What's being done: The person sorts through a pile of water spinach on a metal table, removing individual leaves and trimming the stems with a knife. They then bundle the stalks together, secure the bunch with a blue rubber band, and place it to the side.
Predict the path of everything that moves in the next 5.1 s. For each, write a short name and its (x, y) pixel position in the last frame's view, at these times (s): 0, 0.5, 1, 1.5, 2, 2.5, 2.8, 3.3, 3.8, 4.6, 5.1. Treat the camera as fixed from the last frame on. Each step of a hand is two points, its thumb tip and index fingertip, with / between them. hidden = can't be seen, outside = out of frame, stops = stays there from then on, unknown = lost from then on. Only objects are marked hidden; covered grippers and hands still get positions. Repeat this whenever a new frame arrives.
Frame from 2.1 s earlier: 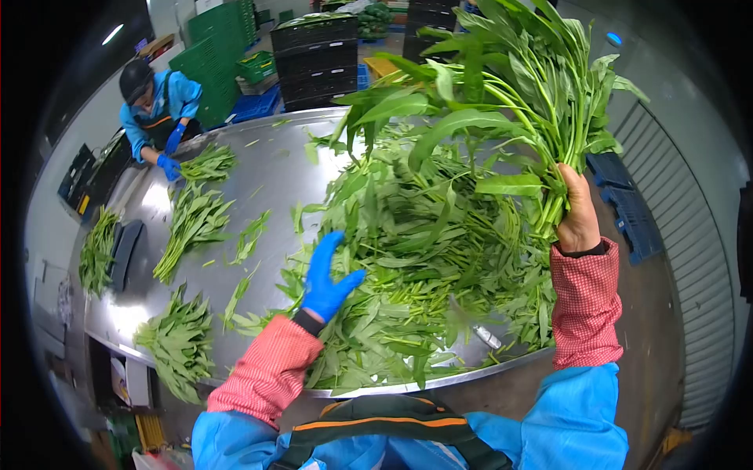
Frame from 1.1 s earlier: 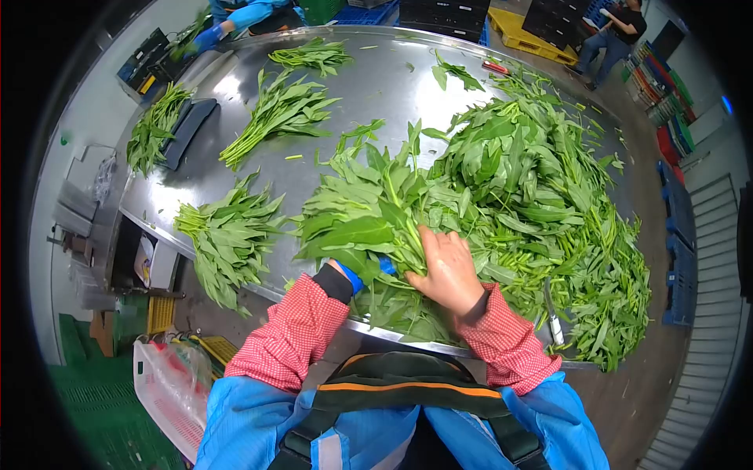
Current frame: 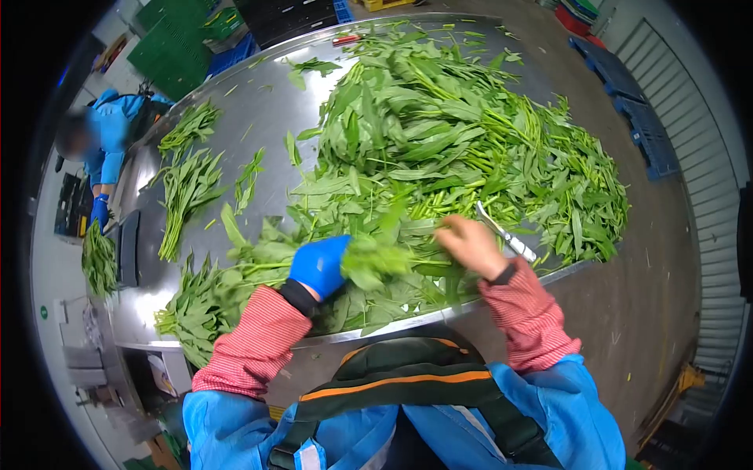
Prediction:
bunch of water spinach: (318, 261) (369, 257) (318, 245) (299, 229) (289, 255) (292, 228) (282, 242) (257, 242) (278, 244) (281, 266) (285, 273)
left hand: (355, 263)/(355, 246) (400, 245)/(398, 235) (363, 223)/(355, 205) (310, 171)/(306, 149) (264, 162)/(268, 152) (318, 274)/(269, 235) (257, 274)/(228, 231) (246, 278)/(212, 243) (263, 285)/(235, 243) (255, 286)/(245, 250) (261, 296)/(243, 255)
right hand: (436, 235)/(447, 224) (476, 251)/(471, 236) (463, 235)/(467, 234) (451, 237)/(465, 198) (285, 256)/(276, 232) (290, 245)/(284, 235) (325, 226)/(316, 224) (427, 140)/(411, 137) (347, 180)/(341, 174) (341, 165)/(346, 145) (352, 187)/(348, 169)

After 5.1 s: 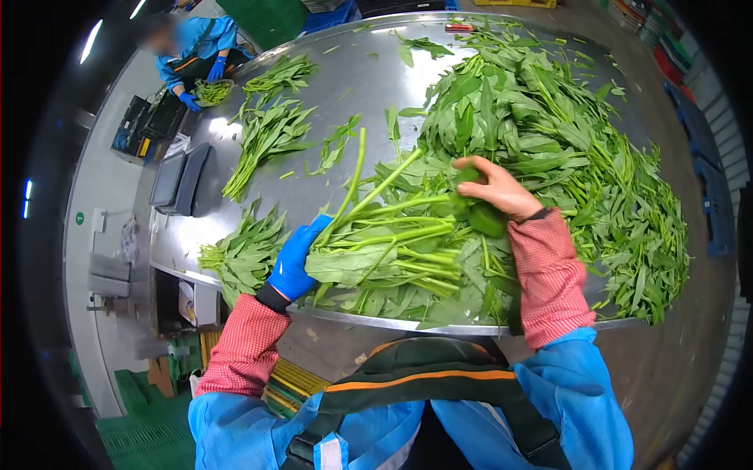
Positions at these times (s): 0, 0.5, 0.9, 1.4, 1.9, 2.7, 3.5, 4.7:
bunch of water spinach: (367, 249) (365, 242) (340, 240) (353, 244) (362, 245) (327, 241) (300, 238) (360, 230)
left hand: (334, 265)/(327, 220) (336, 278)/(328, 225) (327, 283)/(337, 261) (328, 292)/(338, 280) (330, 291)/(340, 282) (310, 287)/(318, 282) (291, 278)/(301, 272) (328, 269)/(324, 224)
right hand: (461, 183)/(458, 162) (506, 159)/(492, 151) (450, 181)/(440, 177) (444, 174)/(438, 154) (430, 168)/(429, 137) (490, 166)/(477, 163) (439, 203)/(432, 198) (504, 166)/(498, 186)

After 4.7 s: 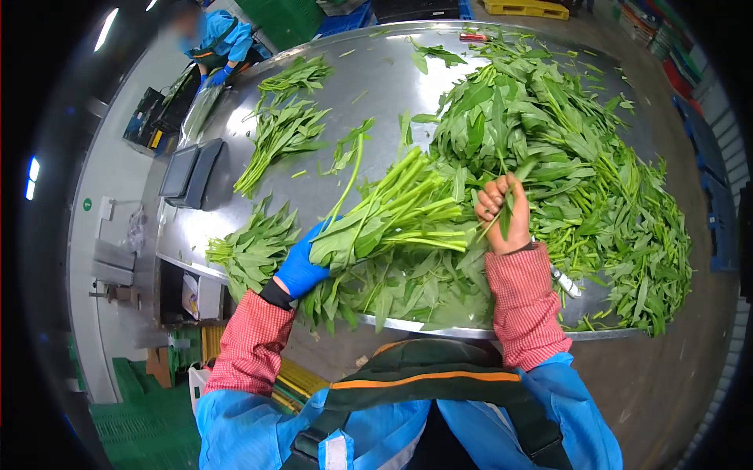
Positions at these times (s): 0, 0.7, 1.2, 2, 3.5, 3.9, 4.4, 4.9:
bunch of water spinach: (371, 229) (358, 222) (355, 223) (352, 232) (285, 223) (311, 239) (337, 250) (344, 251)
left hand: (338, 266)/(336, 221) (331, 245)/(313, 206) (335, 252)/(320, 218) (326, 253)/(310, 213) (277, 243)/(294, 238) (296, 266)/(323, 262) (326, 276)/(349, 267) (321, 293)/(346, 265)
right hand: (512, 172)/(506, 192) (480, 183)/(471, 183) (497, 180)/(498, 178) (463, 173)/(463, 177) (358, 284)/(357, 266) (360, 250)/(367, 261) (373, 207)/(379, 209) (414, 181)/(404, 186)

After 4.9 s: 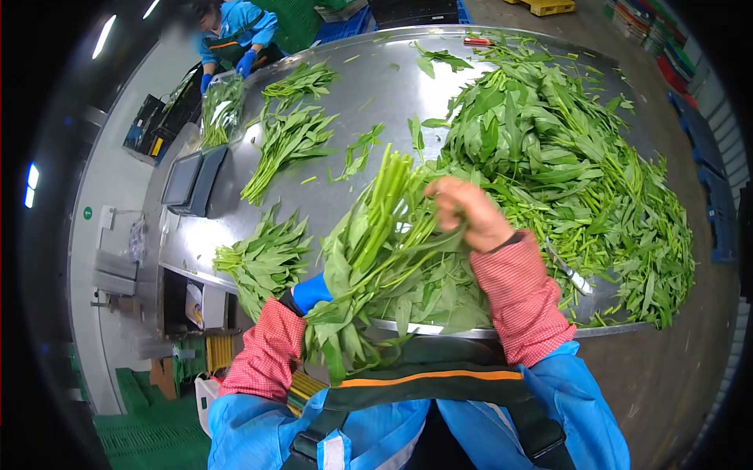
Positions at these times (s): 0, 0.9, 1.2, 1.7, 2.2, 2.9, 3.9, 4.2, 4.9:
bunch of water spinach: (367, 256) (416, 246) (407, 257) (399, 235) (381, 207) (358, 239) (368, 246) (363, 248) (369, 246)
left hand: (346, 300)/(369, 270) (391, 290)/(385, 236) (370, 264)/(361, 212) (411, 237)/(389, 202) (381, 259)/(349, 217) (348, 277)/(380, 278) (382, 305)/(391, 297) (384, 300)/(389, 293) (381, 299)/(394, 290)
right hand: (439, 185)/(428, 190) (471, 169)/(411, 165) (470, 167)/(420, 173) (430, 160)/(388, 171) (379, 119)/(381, 102) (382, 301)/(370, 271) (403, 296)/(402, 295) (409, 297)/(407, 280) (396, 283)/(403, 289)

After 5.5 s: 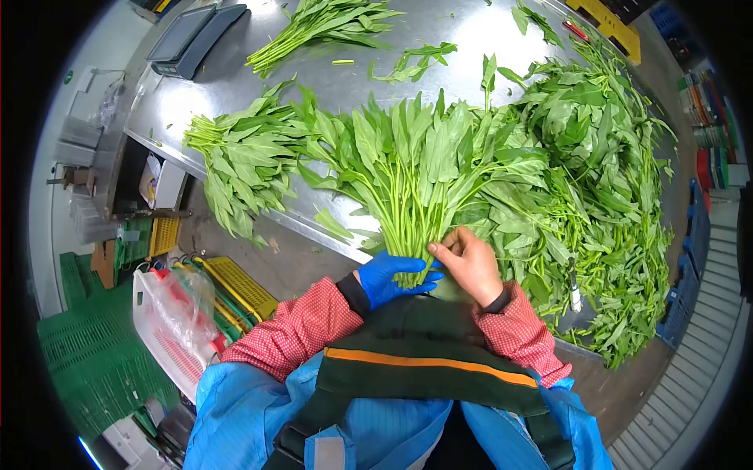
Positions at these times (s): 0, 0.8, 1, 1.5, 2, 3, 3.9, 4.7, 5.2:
bunch of water spinach: (412, 182) (411, 185) (416, 184) (413, 183) (405, 143) (414, 161) (409, 172) (420, 166) (426, 160)
left hand: (422, 263)/(433, 247) (432, 269)/(442, 251) (441, 274)/(446, 253) (435, 271)/(438, 254) (416, 240)/(425, 223) (406, 247)/(410, 240) (419, 247)/(427, 240) (429, 258)/(434, 247) (441, 262)/(443, 251)
right hand: (437, 243)/(451, 251) (465, 250)/(471, 255) (444, 251)/(457, 250) (450, 262)/(460, 264) (508, 208)/(497, 210) (424, 250)/(431, 251) (445, 221)/(447, 217) (430, 245)/(438, 241) (451, 242)/(456, 241)

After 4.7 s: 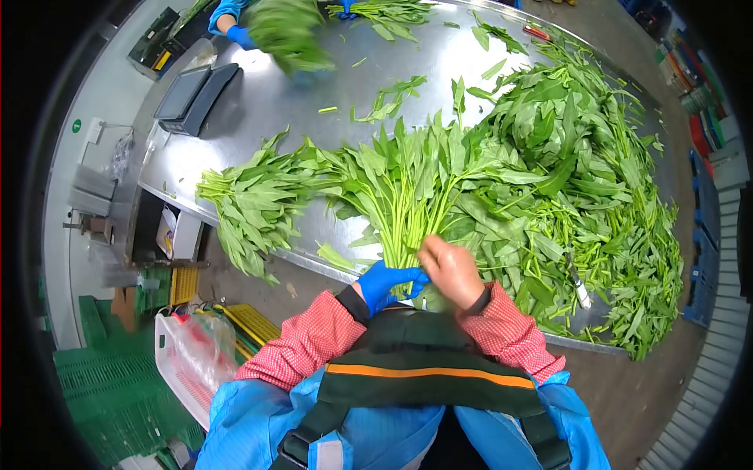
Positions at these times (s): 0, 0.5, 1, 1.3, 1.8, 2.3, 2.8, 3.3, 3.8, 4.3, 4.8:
bunch of water spinach: (406, 194) (408, 186) (399, 139) (427, 143) (334, 118) (325, 42) (316, 92) (312, 84) stops
white-handled knife: (578, 284) (578, 284) (578, 284) (578, 284) (578, 284) (578, 284) (578, 284) (578, 284) (580, 281) (654, 335) (673, 360)
heap of loose leaves and stem trimmings: (506, 244) (506, 244) (506, 244) (506, 244) (506, 244) (506, 244) (506, 244) (506, 244) (546, 258) (626, 301) (679, 308)
left hand: (417, 272)/(423, 262) (427, 273)/(429, 263) (393, 259)/(393, 243) (304, 169)/(321, 139) (227, 108)/(236, 82) (237, 55)/(246, 37) (250, 112)/(251, 89) (365, 244)/(393, 183) (478, 269)/(518, 231) (572, 317)/(598, 302) (647, 318)/(670, 302)
right hand: (416, 259)/(424, 256) (433, 253)/(440, 253) (408, 243)/(419, 241) (411, 259)/(412, 260) (386, 220)/(386, 222) (354, 211)/(354, 215) (347, 194)/(356, 195) (508, 232)/(513, 232) (591, 296)/(595, 293) (657, 333)/(656, 332) (669, 358)/(669, 358)

